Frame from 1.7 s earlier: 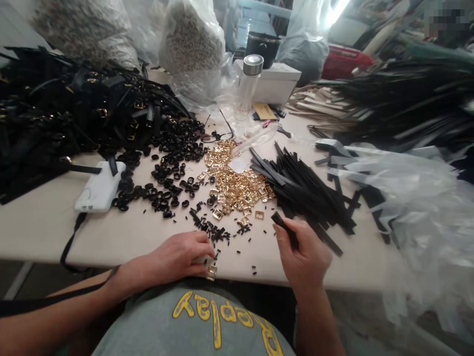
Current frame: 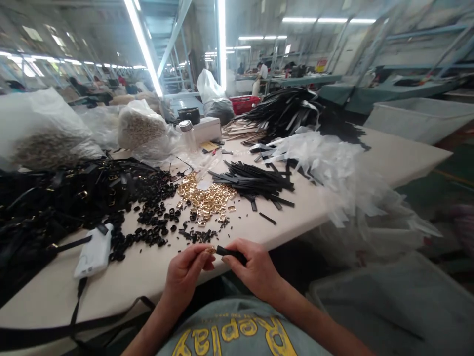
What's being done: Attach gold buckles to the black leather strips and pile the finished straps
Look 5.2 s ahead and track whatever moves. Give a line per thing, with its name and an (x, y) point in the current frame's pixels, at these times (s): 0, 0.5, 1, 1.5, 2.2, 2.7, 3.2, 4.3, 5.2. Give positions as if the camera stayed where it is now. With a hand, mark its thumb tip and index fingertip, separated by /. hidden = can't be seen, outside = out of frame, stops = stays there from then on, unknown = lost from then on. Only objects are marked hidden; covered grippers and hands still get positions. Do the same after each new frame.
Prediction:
black leather strip: (231, 254) (236, 276) (241, 275) (238, 271) (241, 266) (241, 269) (235, 276) (233, 277) (221, 273)
gold buckle: (211, 251) (215, 275) (224, 273) (222, 269) (227, 253) (233, 263) (223, 267) (225, 280) (213, 268)
left hand: (209, 253)/(212, 250) (214, 271)/(215, 276) (225, 262)/(226, 266) (225, 273)/(225, 265) (225, 254)/(224, 252) (223, 265)/(222, 251) (224, 273)/(222, 263) (227, 283)/(222, 280) (213, 270)/(210, 267)
right hand: (226, 256)/(224, 256) (231, 278)/(228, 277) (231, 279)/(229, 277) (230, 275)/(228, 272) (232, 271)/(231, 267) (232, 269)/(233, 268) (232, 279)/(229, 272) (225, 281)/(230, 290) (228, 280)/(226, 283)

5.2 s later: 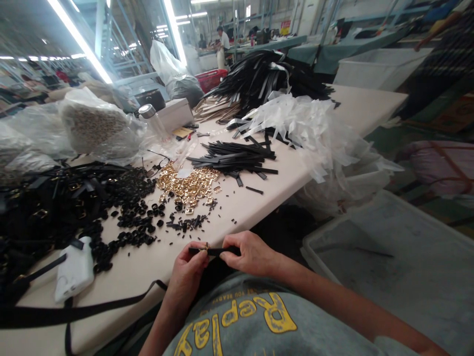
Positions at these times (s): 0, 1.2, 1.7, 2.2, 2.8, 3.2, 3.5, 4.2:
black leather strip: (216, 251) (210, 260) (212, 259) (213, 252) (213, 255) (213, 257) (214, 256) (215, 281)
gold buckle: (207, 249) (215, 258) (218, 256) (218, 246) (219, 256) (220, 254) (223, 248) (214, 272)
left hand: (206, 251)/(203, 249) (212, 258)/(213, 259) unknown
right hand: (224, 255)/(223, 258) (219, 264)/(222, 268) (220, 264)/(223, 262) (221, 254)/(224, 254) (222, 259)/(221, 262) (223, 260)/(226, 261) (224, 255)/(229, 257) (218, 279)/(225, 274)

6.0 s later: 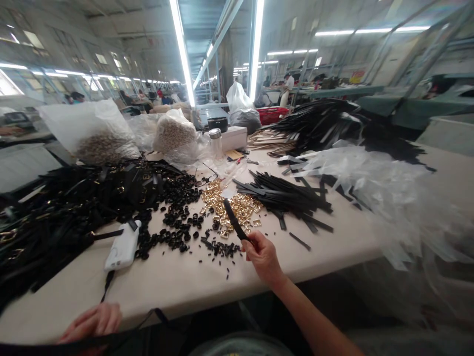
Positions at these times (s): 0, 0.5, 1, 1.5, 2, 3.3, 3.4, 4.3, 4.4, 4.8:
black leather strip: (236, 222) (231, 225) (233, 225) (226, 221) (223, 227) (224, 234) (223, 234) (224, 227) stops
small black keeper loop: hidden (195, 234) (207, 233) (229, 238) (229, 244) stops
left hand: (108, 319)/(101, 340) (195, 236)/(195, 238) (207, 234)/(205, 236) (227, 239)/(226, 241) (227, 247)/(225, 242) (226, 248)/(229, 243) (227, 249)/(230, 245) (229, 246)/(229, 242) stops
right hand: (241, 241)/(245, 244) (241, 245)/(243, 248) (239, 244)/(241, 247) (233, 242)/(235, 244) (231, 248)/(232, 251) (232, 249)/(233, 252) (232, 249)/(233, 252) (234, 244)/(230, 245) stops

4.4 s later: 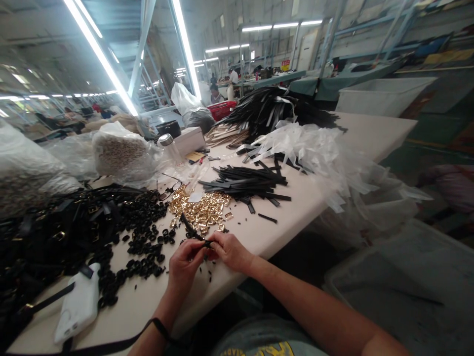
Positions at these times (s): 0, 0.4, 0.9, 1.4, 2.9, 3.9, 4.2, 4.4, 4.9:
black leather strip: (193, 232) (192, 234) (197, 232) (195, 234) (194, 238) (183, 251) (184, 252) (184, 254) (186, 243)
small black keeper loop: (207, 243) (207, 245) (206, 241) (207, 243) (208, 240) (207, 249) (207, 250) (208, 253) (202, 244)
left hand: (205, 250)/(205, 246) (204, 249)/(204, 246) (204, 250)/(204, 243) (208, 249)/(207, 247) (190, 239)/(190, 237) (204, 246)/(204, 249) (204, 248)/(203, 253) (206, 250)/(204, 256) (196, 242)/(196, 239)
right hand: (209, 245)/(205, 246) (208, 246)/(204, 247) (209, 241)/(205, 241) (210, 243)/(203, 245) (214, 244)/(213, 239) (207, 255)/(204, 246) (208, 257)/(208, 249) (208, 258)/(211, 251) (208, 247)/(206, 244)

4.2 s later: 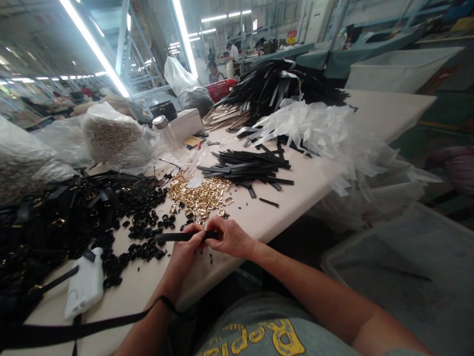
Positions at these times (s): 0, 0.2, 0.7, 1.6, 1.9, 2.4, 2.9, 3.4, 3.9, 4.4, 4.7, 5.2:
black leather strip: (184, 236) (184, 238) (186, 227) (185, 222) (187, 226) (183, 228) (186, 230) (185, 229) (184, 229) (186, 226) (188, 224) (188, 230)
left hand: (205, 232)/(203, 237) (207, 234)/(204, 240) (196, 227)/(196, 224) (203, 230)/(200, 223) (204, 232)/(200, 225) (199, 229)/(199, 224) (205, 232)/(203, 227) (205, 229)/(206, 226) (200, 228)/(198, 225) (198, 228)/(197, 225) (200, 228)/(197, 225) (202, 233)/(203, 228)
right hand: (209, 241)/(208, 233) (209, 242)/(212, 235) (208, 231)/(206, 229) (206, 232)/(208, 228) (208, 229)/(210, 227) (207, 232)/(211, 229) (209, 228)/(212, 229) (208, 230)/(213, 231) (206, 234)/(206, 230) (207, 234)/(212, 235) (209, 234)/(212, 234) (211, 236)/(211, 238)

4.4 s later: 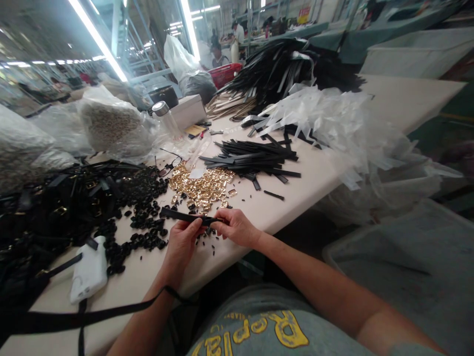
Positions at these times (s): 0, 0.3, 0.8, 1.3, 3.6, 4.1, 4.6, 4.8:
left hand: (201, 220)/(199, 217) (203, 220)/(200, 216) (205, 225)/(205, 219) (208, 223)/(206, 217) outside unknown

